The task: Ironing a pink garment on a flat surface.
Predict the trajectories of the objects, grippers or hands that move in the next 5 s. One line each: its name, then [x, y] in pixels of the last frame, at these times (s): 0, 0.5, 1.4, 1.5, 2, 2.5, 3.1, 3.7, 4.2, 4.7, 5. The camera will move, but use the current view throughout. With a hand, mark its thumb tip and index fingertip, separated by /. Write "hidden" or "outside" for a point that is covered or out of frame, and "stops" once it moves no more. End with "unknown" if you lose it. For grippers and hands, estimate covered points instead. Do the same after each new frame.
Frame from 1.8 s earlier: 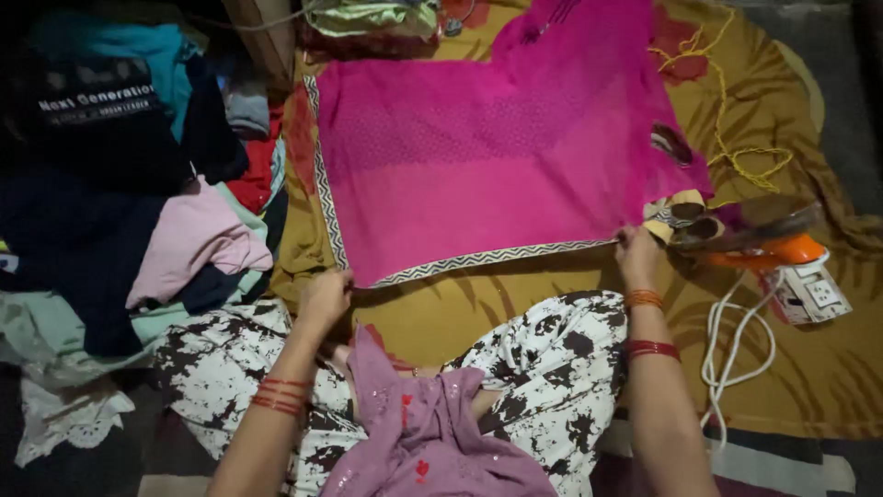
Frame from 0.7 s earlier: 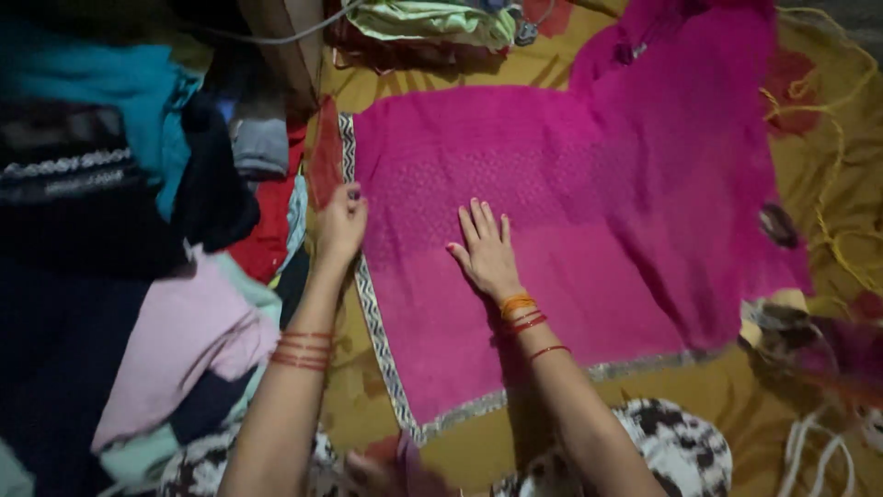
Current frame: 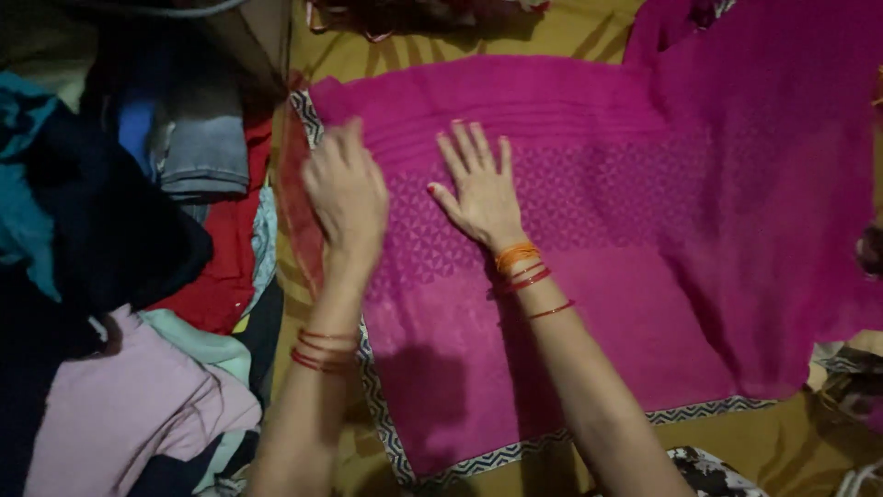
pink garment with zigzag border: [593, 235] [576, 233] [573, 212] [567, 213] [596, 221] [610, 236] [618, 252] [614, 266] [604, 254] [591, 251] [590, 260]
left hand: [358, 156]/[339, 125] [352, 160]/[337, 113] [361, 142]/[340, 119] [357, 144]/[343, 117] [323, 150]/[309, 118] [360, 174]/[324, 173] [417, 294]/[377, 257] [420, 326]/[389, 292] [366, 298]/[336, 285] [373, 288]/[356, 268] [358, 302]/[315, 282]
right hand: [430, 183]/[449, 132] [553, 109]/[575, 67] [615, 106]/[647, 72] [509, 139]/[522, 88] [600, 164]/[631, 126] [470, 271]/[493, 224] [486, 283]/[506, 235] [443, 371]/[448, 320] [528, 296]/[551, 255] [508, 317]/[532, 279] [506, 318]/[530, 280]

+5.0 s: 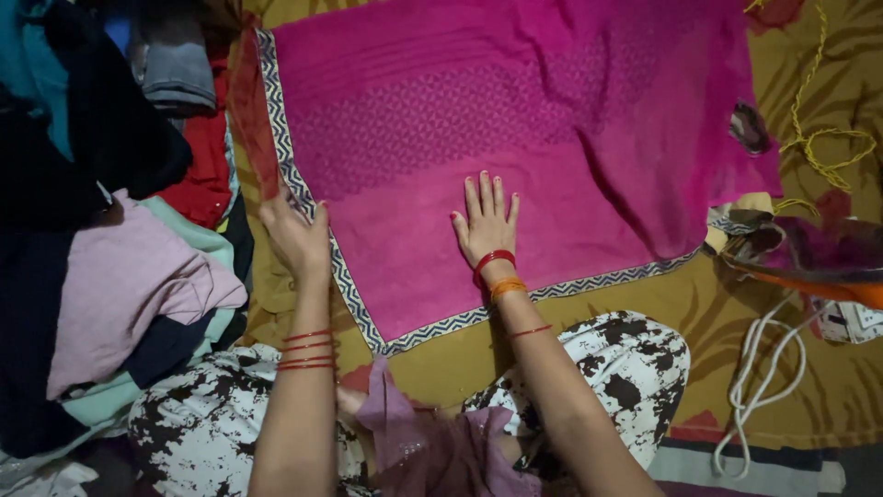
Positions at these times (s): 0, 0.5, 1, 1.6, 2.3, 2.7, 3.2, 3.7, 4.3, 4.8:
pink garment with zigzag border: [513, 149] [525, 145] [518, 155] [523, 157] [520, 172] [514, 172] [519, 173] [518, 177] [521, 181] [516, 170]
left hand: [324, 205]/[284, 188] [371, 226]/[332, 195] [420, 248]/[394, 211] [437, 292]/[406, 255] [465, 330]/[461, 317] [455, 332]/[455, 321] [445, 328]/[455, 309] [470, 340]/[462, 314] [425, 303]/[415, 289] [464, 297]/[433, 260]
right hand: [454, 214]/[470, 179] [409, 231]/[415, 185] [524, 225]/[550, 190] [563, 239]/[599, 207] [652, 253]/[666, 244] [665, 259]/[677, 260] [666, 243]/[671, 243] [667, 249]/[673, 244] [577, 240]/[579, 229] [542, 228]/[565, 195]

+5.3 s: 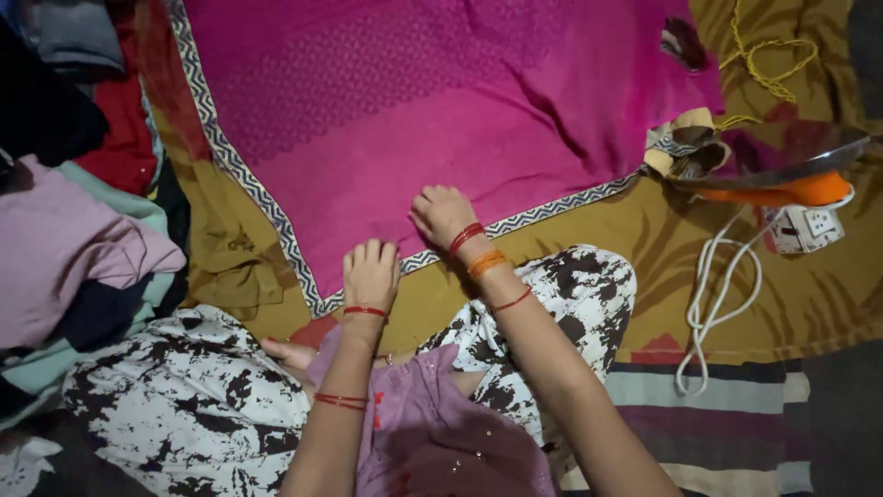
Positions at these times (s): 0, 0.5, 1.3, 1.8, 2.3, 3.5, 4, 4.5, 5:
pink garment with zigzag border: [428, 117] [430, 110] [450, 85] [437, 96] [422, 106] [408, 78] stops
orange and white electric iron: [780, 177] [780, 177] [755, 204] [731, 223] [615, 169] [482, 149] [487, 159] [379, 197] [333, 166]
left hand: [397, 258]/[390, 248] [412, 260]/[404, 231] [438, 250]/[421, 232] [436, 252]/[421, 233] [432, 225]/[421, 211] [455, 201]/[415, 155] [330, 256]/[290, 228] stops
right hand: [414, 212]/[424, 208] [631, 144]/[643, 135] [734, 223]/[762, 250] [730, 232]/[743, 234] [643, 188]/[629, 167] [513, 127]/[509, 126] [525, 129]/[530, 130] [390, 190]/[386, 171] [318, 150]/[343, 133]

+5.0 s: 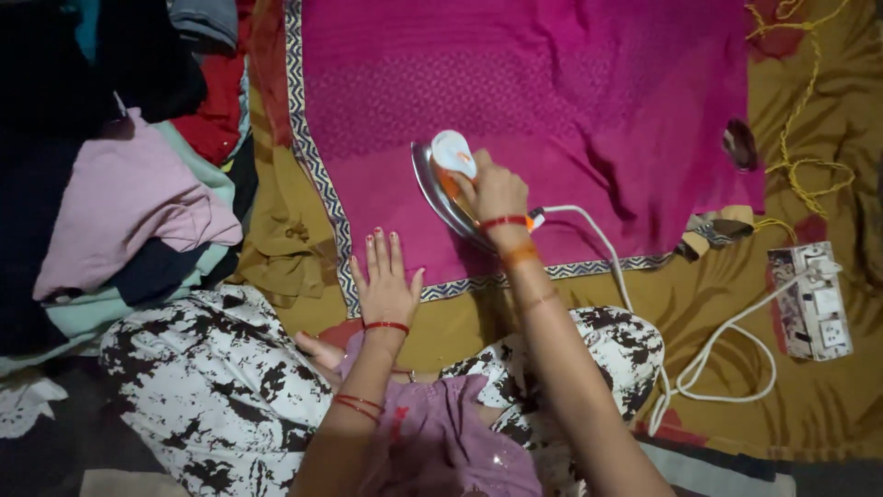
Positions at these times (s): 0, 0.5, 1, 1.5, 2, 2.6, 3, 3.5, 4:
orange and white electric iron: [462, 193] [449, 233] [419, 174] [411, 233] [392, 180] [401, 233] [392, 178] [405, 237] [404, 167]
left hand: [421, 270]/[390, 233] [392, 263]/[365, 204] [396, 262]/[365, 201] [362, 222]/[337, 178] [360, 225]/[335, 174] [354, 222]/[338, 172] [360, 214]/[343, 174] [359, 219]/[355, 189] [369, 225]/[355, 195]
right hand: [449, 176]/[473, 165] [442, 222]/[468, 209] [405, 157]/[436, 150] [400, 221]/[428, 210] [380, 159]/[410, 150] [388, 220]/[421, 211] [379, 157]/[409, 148] [392, 218]/[425, 210] [395, 150]/[425, 144]

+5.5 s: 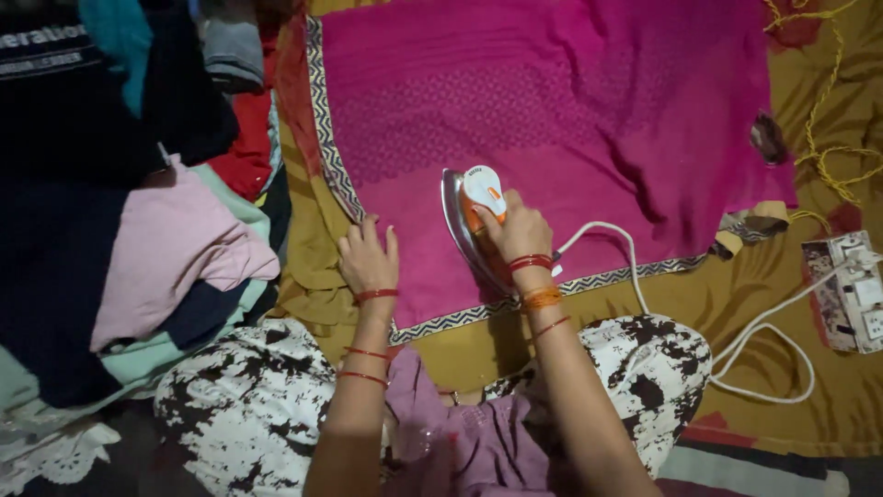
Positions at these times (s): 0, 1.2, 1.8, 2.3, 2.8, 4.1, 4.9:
orange and white electric iron: [486, 225] [546, 185] [545, 166] [551, 179] [544, 146] [476, 202] [432, 165]
right hand: [476, 207]/[507, 206] [537, 169]/[567, 170] [540, 141]/[569, 139] [546, 157]/[573, 162] [542, 123]/[568, 121] [469, 191]/[493, 180] [419, 149]/[450, 142]

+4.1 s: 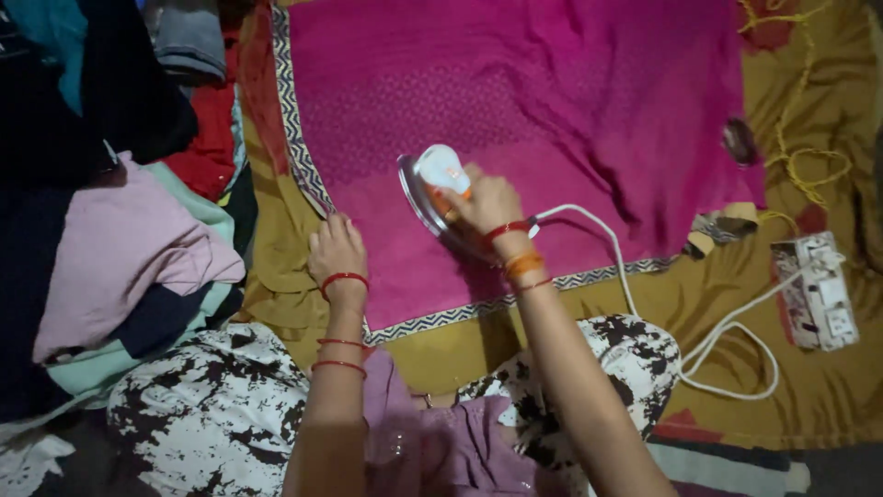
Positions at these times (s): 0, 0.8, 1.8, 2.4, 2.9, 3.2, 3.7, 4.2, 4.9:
orange and white electric iron: [447, 202] [401, 163] [355, 196] [371, 240] [367, 201] [383, 261] [377, 190] [416, 247] [421, 179]
left hand: [349, 221]/[342, 222] [347, 219]/[340, 219] [350, 230]/[329, 198] [347, 240]/[322, 198] [351, 240]/[331, 200] [348, 242]/[331, 205] [351, 243]/[336, 212] [361, 246]/[350, 221] [359, 243]/[348, 220]
right hand: [440, 190]/[464, 179] [388, 146]/[420, 139] [340, 180]/[375, 174] [358, 226]/[394, 214] [352, 183]/[385, 175] [369, 253]/[404, 239] [363, 171]/[394, 166] [408, 239]/[426, 221] [415, 165]/[437, 162]

